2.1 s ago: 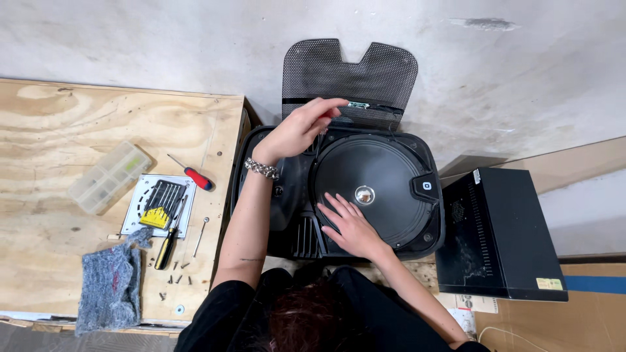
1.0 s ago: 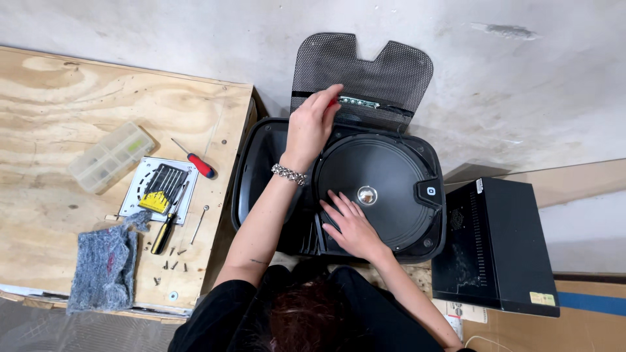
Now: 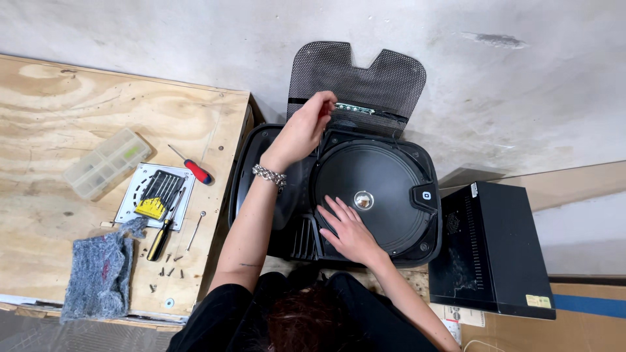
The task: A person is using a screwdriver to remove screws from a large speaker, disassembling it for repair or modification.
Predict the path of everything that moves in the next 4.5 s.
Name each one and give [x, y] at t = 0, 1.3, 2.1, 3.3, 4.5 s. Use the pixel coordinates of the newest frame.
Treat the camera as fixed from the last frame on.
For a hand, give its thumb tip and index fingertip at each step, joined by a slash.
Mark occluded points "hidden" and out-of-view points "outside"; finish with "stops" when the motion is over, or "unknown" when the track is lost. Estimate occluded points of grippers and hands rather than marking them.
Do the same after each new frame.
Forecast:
left hand: [330, 116]/[337, 100] [333, 108]/[332, 88] [326, 105]/[338, 97] [339, 116]/[346, 96] [338, 120]/[346, 99]

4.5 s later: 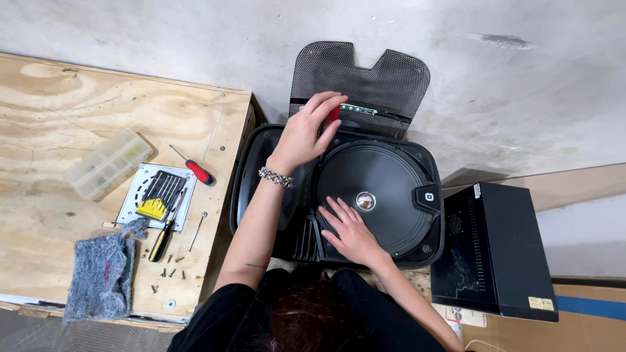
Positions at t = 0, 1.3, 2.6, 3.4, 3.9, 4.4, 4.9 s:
long red-handled screwdriver: [330, 122] [331, 128] [327, 133] [333, 139] [326, 136] [316, 130] [311, 135]
left hand: [340, 121]/[348, 100] [337, 122]/[344, 105] [341, 126]/[342, 111] [343, 138]/[353, 118] [338, 134]/[342, 110] [324, 128]/[324, 111] [321, 131]/[320, 109]

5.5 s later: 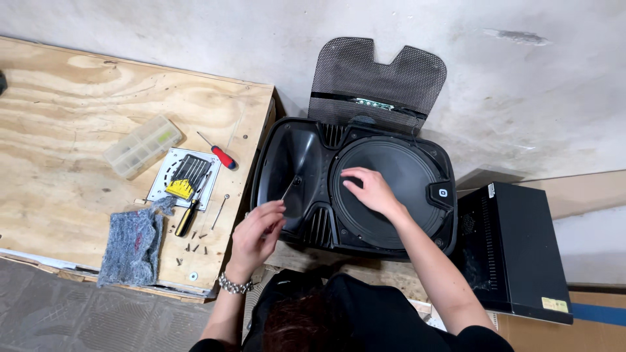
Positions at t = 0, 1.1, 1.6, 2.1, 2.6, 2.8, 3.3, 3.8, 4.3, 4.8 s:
long red-handled screwdriver: [277, 208] [265, 225] [259, 231] [202, 259] [79, 347] outside [106, 297] [250, 242] [301, 243] [303, 215]
small dark screw: [337, 158] [338, 155] [336, 154] [253, 176] [203, 230] [207, 231] stops
left hand: [286, 221]/[285, 217] [272, 239]/[270, 235] [265, 247]/[265, 242] [213, 275]/[212, 275] outside outside [114, 315]/[108, 317] [246, 264]/[244, 263] [305, 254]/[303, 251] [310, 221]/[311, 208]
right hand: [346, 182]/[340, 175] [336, 159]/[339, 151] [338, 154]/[339, 151] [260, 175]/[258, 174] [209, 227]/[206, 226] [213, 228]/[211, 227] [235, 223]/[231, 222] [341, 233]/[340, 231] [356, 235]/[358, 218] [329, 248]/[339, 205]

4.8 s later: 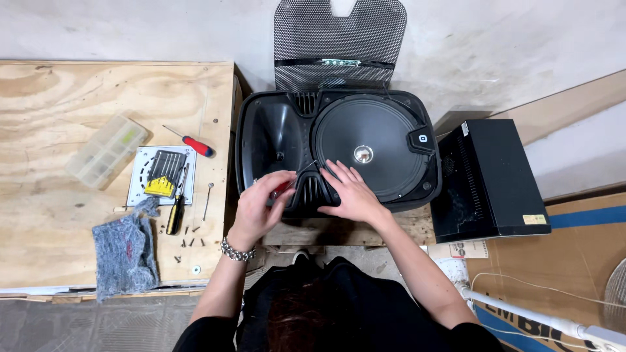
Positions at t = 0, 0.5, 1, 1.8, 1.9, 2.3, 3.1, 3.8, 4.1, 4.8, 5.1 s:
long red-handled screwdriver: [286, 185] [291, 154] [296, 145] [302, 150] [304, 147] [312, 123] [315, 129] [321, 124] [324, 134] [321, 127] [323, 125]
left hand: [294, 189]/[292, 176] [298, 158]/[292, 125] [304, 146]/[298, 108] [303, 153]/[317, 122] [304, 150]/[321, 124] [312, 123]/[327, 114] [319, 130]/[327, 104] [327, 119]/[335, 99] [328, 135]/[344, 119] [323, 131]/[335, 110] [329, 124]/[328, 100]

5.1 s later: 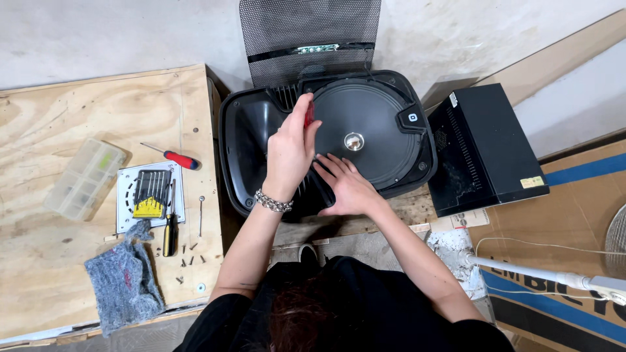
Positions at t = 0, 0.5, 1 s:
left hand: [315, 120]/[311, 96] [310, 125]/[321, 101] [317, 126]/[336, 113]

